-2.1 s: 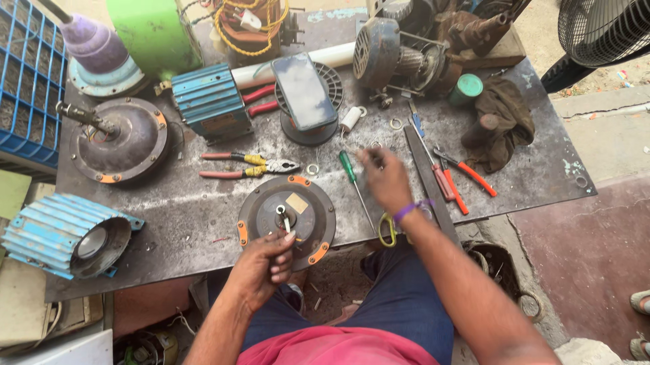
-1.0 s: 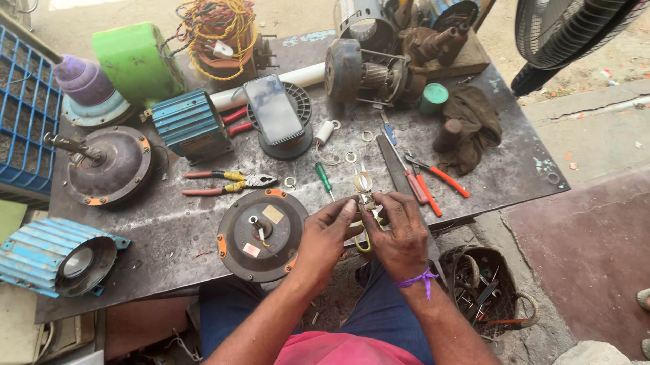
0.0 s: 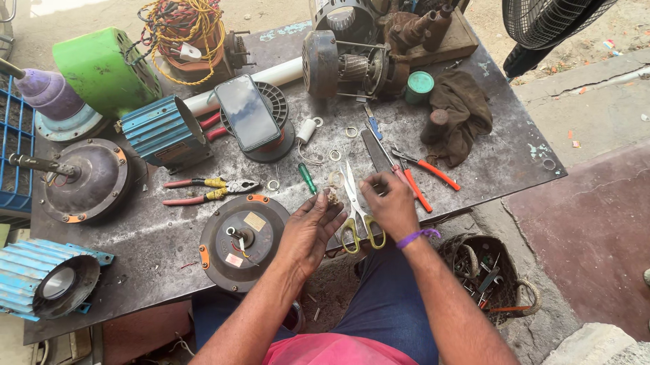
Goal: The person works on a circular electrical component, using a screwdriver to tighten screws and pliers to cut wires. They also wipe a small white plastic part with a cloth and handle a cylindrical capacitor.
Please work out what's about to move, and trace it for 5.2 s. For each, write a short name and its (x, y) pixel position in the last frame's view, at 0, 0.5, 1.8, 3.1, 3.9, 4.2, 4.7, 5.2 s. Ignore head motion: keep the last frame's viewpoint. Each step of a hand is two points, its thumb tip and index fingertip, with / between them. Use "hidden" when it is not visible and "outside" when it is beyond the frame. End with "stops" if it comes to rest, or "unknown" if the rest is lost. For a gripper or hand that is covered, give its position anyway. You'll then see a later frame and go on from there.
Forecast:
small white plastic capacitor holder with ring clip: (333, 193) (342, 174) (449, 160) (448, 164) (450, 183) (462, 174) (453, 180) (438, 169)
brown cloth rag: (461, 115) (451, 108) (488, 154) (465, 169) (453, 183) (482, 174) (450, 183) (470, 172)
left hand: (322, 196)/(332, 195) (329, 190)/(335, 180) (447, 176)/(436, 131) (454, 176)/(442, 157) (424, 190)/(442, 183) (426, 193)/(433, 191) (419, 197)/(428, 191) (421, 169)/(432, 137)
right hand: (362, 184)/(365, 184) (459, 132)/(470, 129) (529, 152)/(501, 138) (461, 163)/(482, 162) (466, 173)/(463, 159) (509, 155)/(493, 140) (479, 164)/(461, 156) (463, 171)/(456, 157)

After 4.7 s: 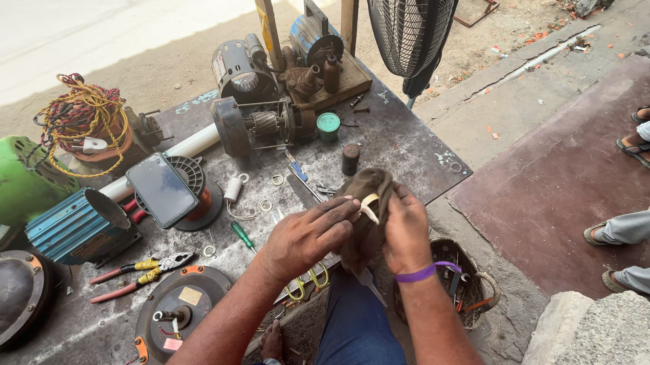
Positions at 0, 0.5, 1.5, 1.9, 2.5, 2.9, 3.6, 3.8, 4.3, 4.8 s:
small white plastic capacitor holder with ring clip: (369, 207) (348, 202) (343, 212) (338, 211) (322, 203) (298, 196) (244, 277) (245, 290) (240, 293) (259, 290)
brown cloth rag: (366, 211) (365, 200) (354, 211) (351, 211) (386, 185) (376, 184) (374, 189) stops
left hand: (340, 231)/(345, 224) (335, 206)/(332, 177) (334, 199)/(337, 178) (331, 202)/(335, 185) (323, 205)/(326, 183) (289, 202)/(301, 202) (217, 289)/(235, 286) (215, 296)/(233, 293) (222, 298)/(238, 292) (237, 297)/(257, 285)
right hand: (389, 186)/(374, 183) (368, 199)/(362, 188) (355, 203)/(353, 191) (344, 204)/(348, 187) (420, 143)/(413, 135) (374, 153)/(383, 135) (318, 218)/(316, 212) (298, 244)/(296, 233) (280, 277)/(277, 267) (291, 282)/(284, 276)

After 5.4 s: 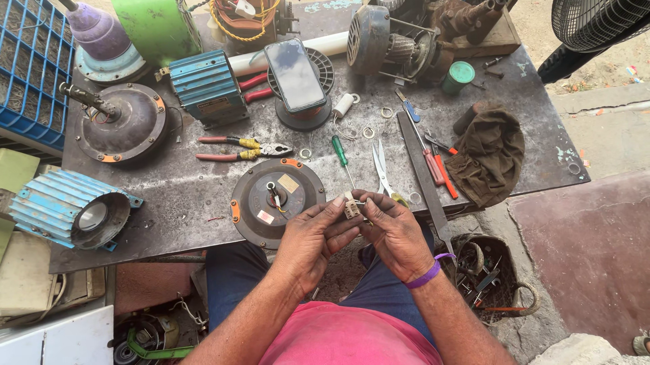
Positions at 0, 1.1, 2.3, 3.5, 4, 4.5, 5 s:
small white plastic capacitor holder with ring clip: (351, 207) (346, 210) (344, 215) (280, 200) (279, 199) (279, 198) (276, 195)
left hand: (335, 201)/(348, 201) (325, 203)/(342, 205) (288, 189)/(271, 181) (286, 217)/(263, 175) (285, 215)/(262, 175) (280, 215)/(260, 172) (279, 207)/(260, 170)
right hand: (372, 204)/(361, 198) (367, 209)/(360, 200) (346, 222)/(347, 209) (288, 210)/(288, 194) (287, 209)/(284, 187) (285, 207)/(282, 175) (299, 198)/(297, 164)

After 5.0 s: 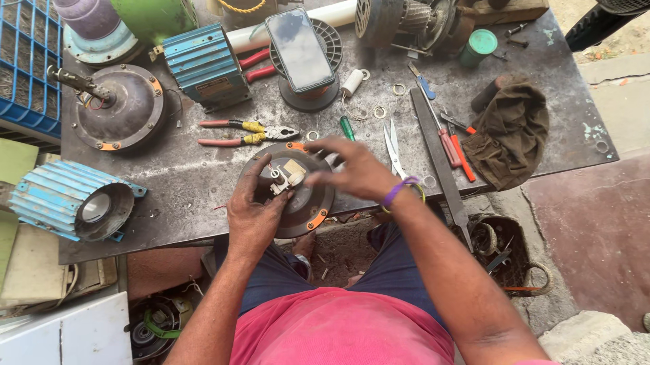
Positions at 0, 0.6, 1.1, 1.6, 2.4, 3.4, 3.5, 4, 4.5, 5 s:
green-handled screwdriver: (351, 138) (371, 135) (374, 241) (359, 236) (354, 230) (361, 221) stops
round dark fan motor with stickers and orange tabs: (286, 190) (299, 187) (300, 190) (298, 192) (295, 192) (288, 193) stops
left hand: (289, 195)/(267, 156) (297, 194)/(273, 153) (301, 193)/(273, 156) (298, 196)/(258, 155) (302, 196)/(269, 159) (304, 198)/(271, 160) (304, 199)/(273, 159) (301, 198)/(282, 164) (303, 200)/(289, 166) (303, 201)/(290, 167)
right hand: (310, 185)/(307, 148) (361, 136)/(370, 131) (365, 260)/(356, 231) (361, 251)/(363, 233) (365, 222)/(356, 225) (365, 222)/(360, 214) (368, 217)/(361, 212) (364, 220)/(359, 214) (363, 225)/(359, 215) (365, 218)/(358, 215)

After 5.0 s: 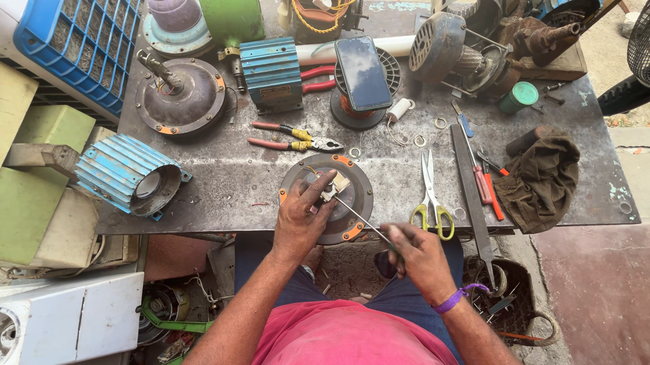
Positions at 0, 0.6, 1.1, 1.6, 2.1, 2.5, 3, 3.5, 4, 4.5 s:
green-handled screwdriver: (385, 239) (385, 239) (382, 238) (377, 235) (377, 237) (377, 238) (411, 181) (419, 175) stops
white cylindrical capacitor with wires: (399, 109) (399, 109) (399, 109) (399, 109) (399, 109) (399, 109) (399, 109) (405, 140) (363, 238) (336, 204)
left hand: (337, 206)/(333, 172) (337, 206)/(334, 174) (335, 205)/(334, 175) (334, 208)/(331, 172) (335, 207)/(333, 174) (335, 209)/(334, 173) (317, 205)/(318, 169) (302, 231)/(299, 202) (351, 244)/(351, 218) (322, 206)/(315, 180)
right hand: (392, 233)/(383, 230) (390, 234)/(381, 234) (385, 245)/(381, 236) (378, 249)/(374, 231) (381, 246)/(375, 234) (382, 248)/(375, 236) (396, 178)/(407, 158) (407, 151)/(402, 138) (380, 247)/(367, 228) (343, 219)/(351, 198)

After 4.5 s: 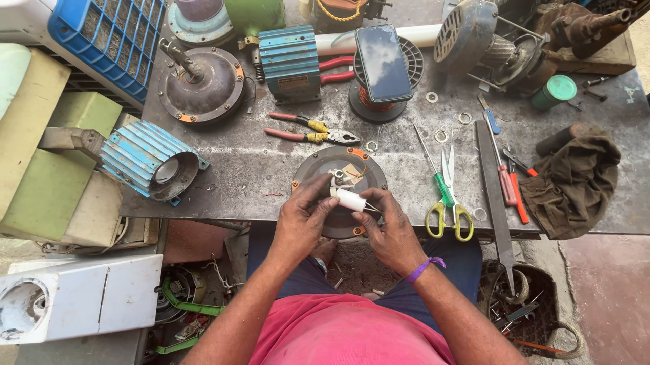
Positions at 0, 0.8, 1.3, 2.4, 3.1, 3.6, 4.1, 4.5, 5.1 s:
small white plastic capacitor holder with ring clip: (334, 190) (334, 186) (336, 180) (334, 185) (334, 184) (333, 184) (334, 182) (334, 186) (331, 175)
white cylindrical capacitor with wires: (350, 200) (335, 189) (333, 180) (333, 187) (334, 187) (331, 184) (332, 184) (331, 186) (325, 180)
left hand: (335, 201)/(330, 174) (336, 200)/(335, 179) (324, 183)/(325, 165) (337, 168)/(331, 172) (335, 161)/(325, 177) (340, 163)/(324, 180) (325, 175)/(331, 165) (328, 181)/(326, 162) (328, 230)/(340, 213)
right hand: (356, 214)/(365, 194) (344, 207)/(345, 185) (349, 228)/(351, 217) (344, 239)/(345, 231) (355, 234)/(352, 238) (362, 230)/(358, 232) (368, 228)/(364, 229) (370, 232)/(369, 213) (352, 232)/(364, 207)

